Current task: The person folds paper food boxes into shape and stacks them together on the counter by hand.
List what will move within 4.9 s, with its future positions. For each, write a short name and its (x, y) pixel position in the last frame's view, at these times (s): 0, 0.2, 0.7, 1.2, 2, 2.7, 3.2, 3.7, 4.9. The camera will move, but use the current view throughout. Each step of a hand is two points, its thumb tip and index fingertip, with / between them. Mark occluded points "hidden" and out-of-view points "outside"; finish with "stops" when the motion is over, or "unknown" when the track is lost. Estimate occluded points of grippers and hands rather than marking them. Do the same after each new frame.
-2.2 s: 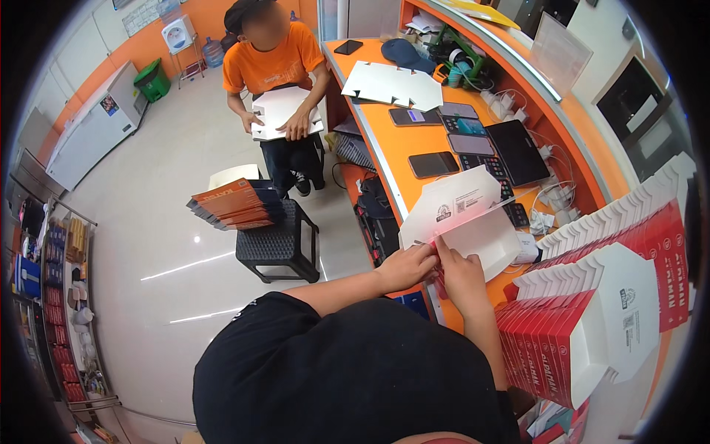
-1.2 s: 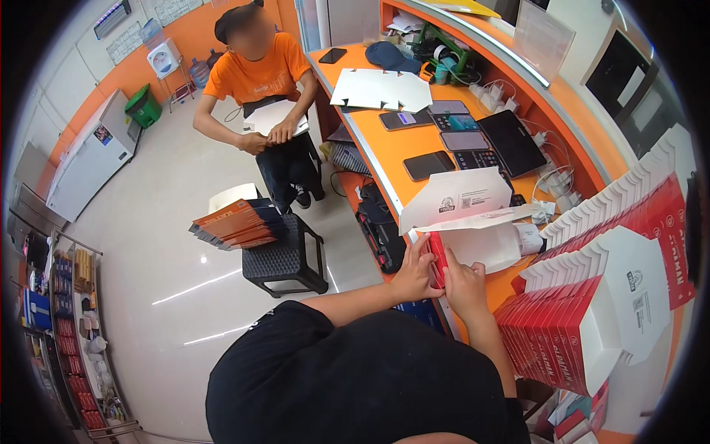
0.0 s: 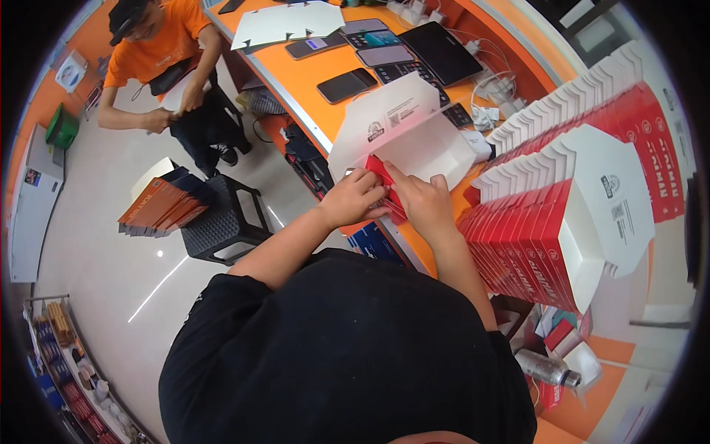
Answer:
small bunch of nested red and white paper food boxes: (413, 150) (413, 144) (424, 159) (420, 161) (421, 159) (421, 157) (414, 161) (412, 157) (428, 178)
left hand: (385, 210)/(382, 191) (379, 204)/(384, 189) (374, 196)/(381, 189) (393, 224)/(390, 197) (387, 221)/(385, 202) (384, 218)/(381, 201) (383, 218)/(381, 205) (374, 216)/(371, 207) (373, 219)/(384, 216)
right hand: (398, 186)/(390, 160) (399, 187)/(391, 160) (394, 189)/(391, 162) (390, 193)/(391, 162) (389, 197)/(397, 161) (396, 190)/(394, 168) (393, 206)/(405, 200) (387, 209)/(393, 206) (382, 204)/(383, 196)

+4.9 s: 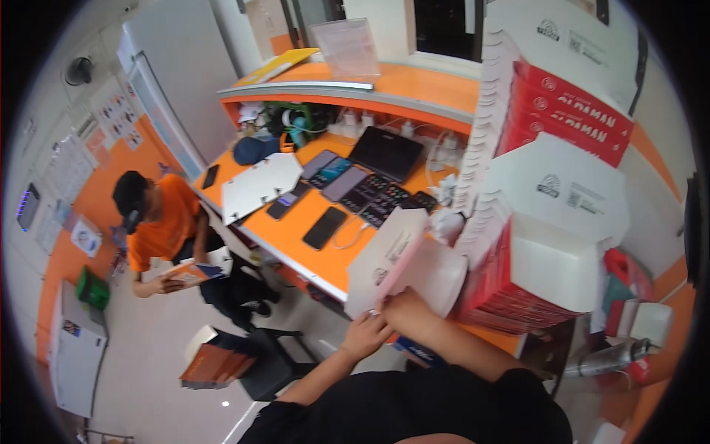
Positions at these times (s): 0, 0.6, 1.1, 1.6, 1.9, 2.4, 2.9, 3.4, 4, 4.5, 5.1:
small bunch of nested red and white paper food boxes: (416, 275) (402, 272) (405, 283) (381, 282) (382, 282) (380, 278) (373, 265) (367, 266) (353, 324) (362, 298) (356, 289)
left hand: (386, 329)/(393, 323) (363, 307)/(368, 300) (362, 263)/(363, 262) (337, 261)/(337, 259) (335, 269)/(333, 265) (346, 294)/(342, 269) (318, 286)/(324, 263) (305, 297)/(311, 255) (309, 302)/(314, 274) (313, 327)/(311, 288) (320, 331)/(312, 288)
right hand: (387, 314)/(386, 308) (378, 313)/(373, 292) (437, 268)/(447, 249) (417, 283)/(418, 266) (417, 271)/(416, 260) (419, 260)/(408, 260) (414, 273)/(407, 259) (425, 275)/(416, 251) (420, 295)/(407, 273) (420, 284)/(408, 264) (411, 306)/(404, 281)

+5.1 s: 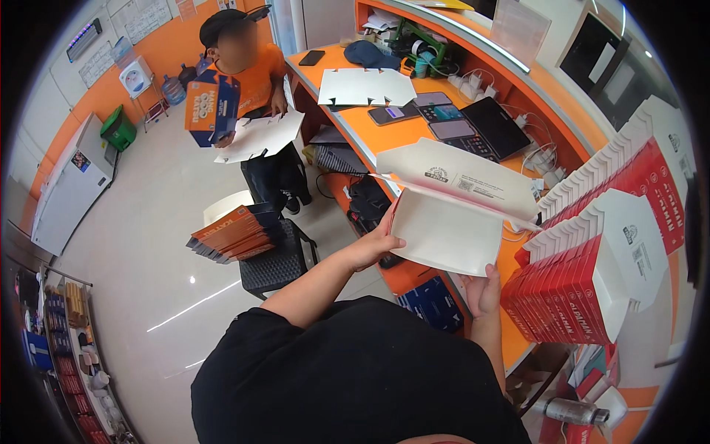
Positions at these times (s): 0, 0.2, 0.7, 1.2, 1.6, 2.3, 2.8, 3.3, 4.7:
small bunch of nested red and white paper food boxes: (449, 222) (455, 217) (440, 296) (624, 321) (650, 299) (531, 370) (544, 413) (533, 391) (561, 404)
left hand: (402, 243)/(402, 199) (404, 242)/(407, 202) (406, 270)/(416, 266) (606, 265)/(602, 276) (642, 274)/(639, 260) (526, 334)/(529, 326) (551, 377)/(574, 328) (529, 358)/(557, 313) (563, 370)/(569, 355)
right hand: (489, 264)/(483, 240) (494, 263)/(487, 241) (471, 325)/(481, 311) (635, 388)/(645, 344) (667, 342)/(663, 308) (558, 364)/(567, 355) (564, 433)/(576, 426) (562, 410)/(586, 396) (571, 430)/(580, 413)

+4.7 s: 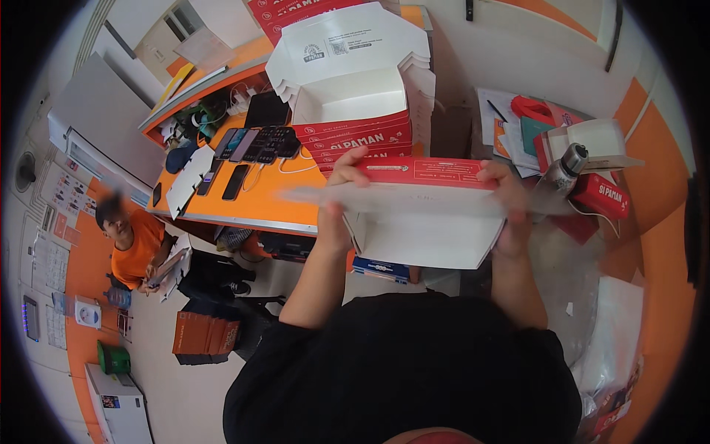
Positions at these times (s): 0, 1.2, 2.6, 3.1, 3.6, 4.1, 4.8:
small bunch of nested red and white paper food boxes: (425, 211) (379, 112) (341, 59) (327, 56) (340, 66) (333, 75) (366, 29)
left hand: (343, 196)/(362, 176) (273, 118)/(308, 106) (347, 154)/(334, 150) (330, 151)/(321, 151) (330, 143)/(316, 147) (348, 151)/(328, 152) (349, 155)/(337, 157)
right hand: (505, 211)/(495, 186) (484, 113)/(440, 102) (392, 74)/(388, 58) (374, 78)/(371, 62) (388, 85)/(385, 75) (327, 120)/(344, 97) (412, 58)/(449, 53)

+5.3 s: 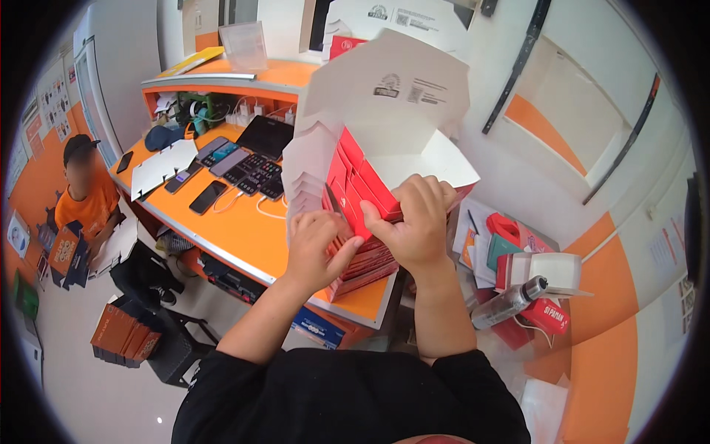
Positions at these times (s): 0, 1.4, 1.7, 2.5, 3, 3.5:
small bunch of nested red and white paper food boxes: (397, 166) (392, 172) (365, 170) (369, 166) (371, 163) (382, 171)
left hand: (360, 242)/(349, 236) (358, 237)/(343, 237) (350, 231)/(334, 231) (362, 238)/(348, 229) (361, 240)/(348, 236) (365, 240)/(355, 232)
right hand: (374, 197)/(398, 196) (624, 225)/(619, 213) (379, 179)/(399, 134) (355, 183)/(347, 146) (357, 208)/(363, 165) (365, 206)/(360, 194)

